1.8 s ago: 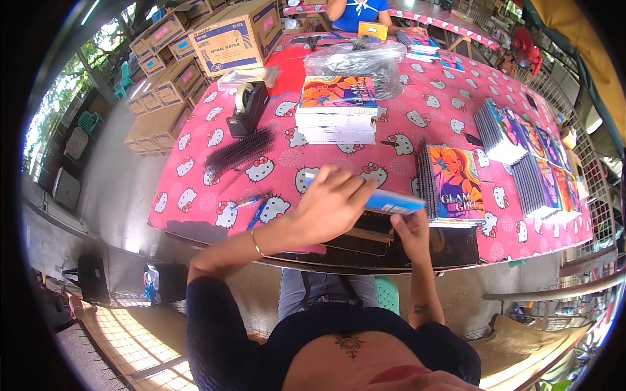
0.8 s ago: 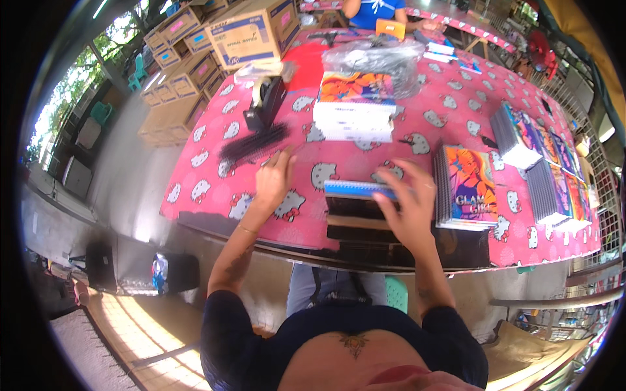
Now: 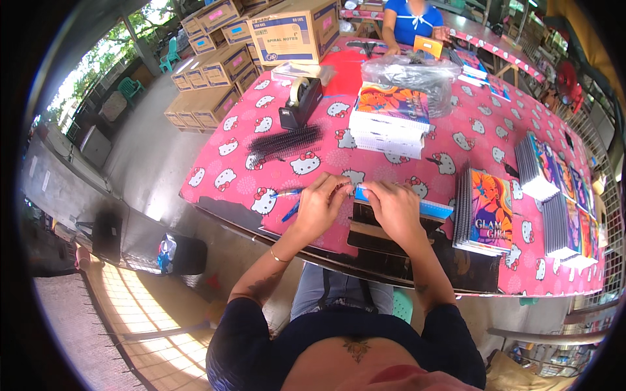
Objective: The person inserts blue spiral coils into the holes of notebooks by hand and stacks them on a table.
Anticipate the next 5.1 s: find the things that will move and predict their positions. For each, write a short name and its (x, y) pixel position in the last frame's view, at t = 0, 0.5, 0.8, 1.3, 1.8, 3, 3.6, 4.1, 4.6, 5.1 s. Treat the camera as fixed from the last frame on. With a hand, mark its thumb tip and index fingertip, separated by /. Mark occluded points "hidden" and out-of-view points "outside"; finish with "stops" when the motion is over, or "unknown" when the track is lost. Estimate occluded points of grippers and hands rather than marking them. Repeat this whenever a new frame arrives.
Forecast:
Glam Girl notebook with blue back: (403, 202) (405, 204) (405, 203) (401, 203) (402, 206) (398, 207) (384, 204) stops
dark spiral coil: (315, 186) (316, 186) (322, 184) (338, 182) (342, 183) (363, 192) (365, 190) stops
left hand: (348, 189)/(345, 183) (360, 192)/(355, 182) (366, 195)/(361, 175) (378, 232)/(366, 193) (384, 230)/(390, 187) (396, 225)/(405, 187) (410, 232)/(410, 188) (405, 215)/(402, 203) (408, 213)/(403, 201) (408, 242)/(410, 199)
right hand: (367, 193)/(368, 189) (376, 195)/(375, 189) (385, 197)/(381, 192) (398, 203)/(394, 192) (406, 207)/(400, 197) (411, 217)/(424, 200) (405, 220)/(405, 210) (409, 218)/(411, 207) (410, 218)/(412, 207) (412, 222)/(424, 198)

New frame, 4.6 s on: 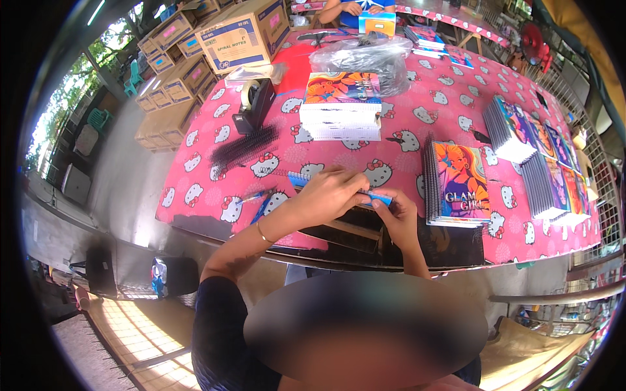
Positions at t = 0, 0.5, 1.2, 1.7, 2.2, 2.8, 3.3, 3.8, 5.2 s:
Glam Girl notebook with blue back: (340, 191) (339, 191) (340, 189) (340, 188) (339, 190) (462, 180) stops
Glam Girl notebook with blue back: (342, 88) (342, 88) (342, 88) (342, 88) (342, 88) (342, 88) (347, 88) (377, 177) (360, 188)
dark spiral coil: (315, 179) (321, 180) (337, 178) (340, 182) (340, 184) (434, 179) stops
left hand: (368, 199)/(361, 188) (376, 228)/(370, 184) (382, 231)/(380, 189) (374, 199)/(374, 191) (357, 197)/(363, 188) (359, 120)/(360, 104) (335, 105)/(340, 97) (367, 163)/(377, 153) (300, 185)/(298, 176)
right hand: (374, 203)/(374, 192) (377, 206)/(386, 180) (374, 207)/(384, 177) (392, 198)/(388, 191) (386, 195)/(388, 190) (483, 186)/(493, 173) (482, 184)/(497, 166) (386, 210)/(392, 195) (322, 186)/(322, 179)

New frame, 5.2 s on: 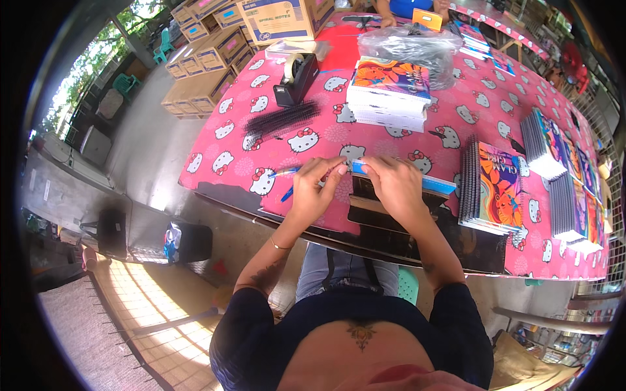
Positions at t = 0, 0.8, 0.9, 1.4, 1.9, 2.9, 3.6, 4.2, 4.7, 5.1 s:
Glam Girl notebook with blue back: (403, 177) (401, 177) (403, 176) (403, 177) (404, 177) (400, 177) (401, 182) (397, 182) (383, 177) (378, 173)
dark spiral coil: (311, 164) (312, 163) (315, 163) (319, 163) (323, 156) (330, 160) (340, 163) (378, 171) (372, 165) (374, 163)
left hand: (342, 165)/(341, 156) (371, 171)/(358, 135) (374, 189)/(356, 152) (360, 162)/(356, 156) (361, 169)/(357, 160) (375, 207)/(366, 165) (396, 197)/(393, 153) (399, 222)/(410, 186) (399, 224)/(414, 184) (412, 210)/(420, 167)
right hand: (365, 169)/(366, 162) (378, 170)/(377, 163) (379, 168)/(377, 162) (377, 170)/(378, 166) (378, 170)/(377, 165) (400, 178)/(397, 164) (402, 183)/(402, 165) (420, 189)/(435, 168) (411, 196)/(408, 185) (408, 195)/(406, 181)

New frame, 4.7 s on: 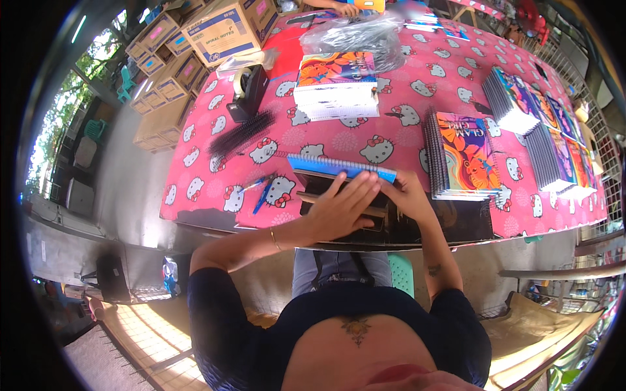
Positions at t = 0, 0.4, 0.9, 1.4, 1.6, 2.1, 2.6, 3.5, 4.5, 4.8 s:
Glam Girl notebook with blue back: (342, 169) (336, 167) (334, 167) (348, 161) (456, 136) (464, 151) stops
Glam Girl notebook with blue back: (336, 67) (336, 67) (336, 67) (336, 67) (336, 67) (333, 67) (366, 158) stops
dark spiral coil: (328, 160) (329, 158) (334, 160) (347, 152) (455, 135) (437, 151) stops
dark spiral coil: hidden hidden hidden hidden hidden hidden hidden (247, 140) (272, 165) (275, 164)
left hand: (370, 213)/(375, 170) (380, 196)/(377, 152) (376, 176)/(374, 162) (373, 171)/(389, 154) (344, 64)/(348, 52) (318, 71)/(321, 63) (355, 146)/(368, 135) (264, 140)/(259, 137) (309, 163)/(307, 151) (327, 160)/(312, 135)
right hand: (376, 183)/(372, 172) (372, 182)/(368, 169) (389, 175)/(383, 166) (391, 186)/(389, 165) (466, 175)/(471, 150) (454, 191)/(466, 163) (390, 186)/(396, 175) (393, 168)/(402, 144) (326, 158)/(322, 149) (338, 159)/(334, 152)

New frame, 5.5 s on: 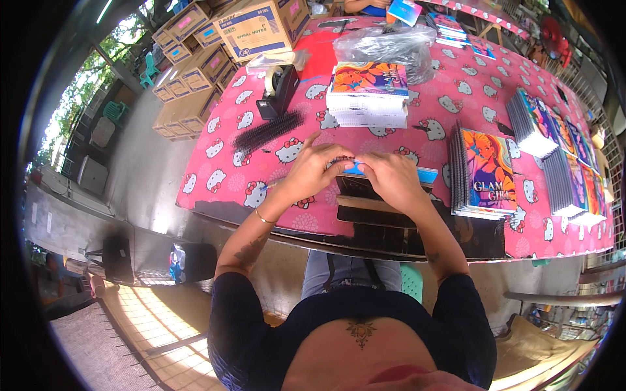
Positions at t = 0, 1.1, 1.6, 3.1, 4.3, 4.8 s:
Glam Girl notebook with blue back: (387, 171) (385, 179) (383, 178) (365, 170) stops
dark spiral coil: (311, 159) (332, 169) (344, 162) (352, 159) (367, 161) (365, 159)
left hand: (349, 165)/(348, 157) (370, 205)/(367, 164) (378, 203)/(372, 161) (401, 201)/(401, 156) (405, 177)/(405, 168) (404, 177)/(402, 168)
right hand: (362, 167)/(361, 160) (391, 182)/(385, 170) (388, 181)/(384, 167) (398, 188)/(395, 176) (417, 178)/(416, 179) (417, 176)/(414, 175)

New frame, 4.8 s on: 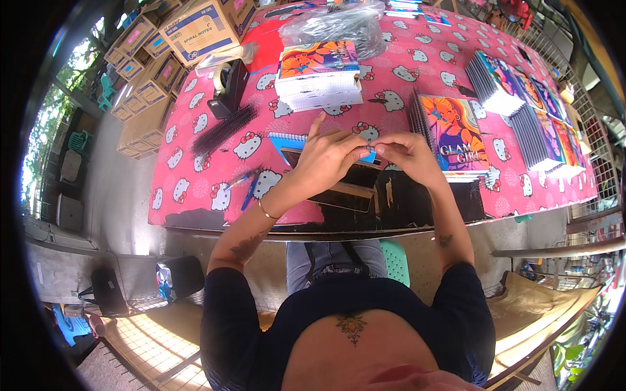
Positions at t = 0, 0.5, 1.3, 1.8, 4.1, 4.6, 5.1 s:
Glam Girl notebook with blue back: (323, 149) (322, 149) (458, 135) (454, 131) stops
dark spiral coil: (323, 141) (323, 142) (429, 136) (420, 132) stops
dark spiral coil: hidden hidden (220, 131) (216, 136) (242, 158) (242, 158) hidden
black slotted notebook stand: (337, 185) (337, 185) (337, 185) (337, 185) (337, 185) (337, 185) (326, 176)
left hand: (364, 153)/(361, 144) (361, 155)/(360, 145) (232, 127)/(230, 116) (233, 132)/(231, 126) unknown
right hand: (378, 150)/(376, 149) (373, 148)/(375, 144) (483, 147)/(493, 127) (475, 159)/(480, 142) unknown

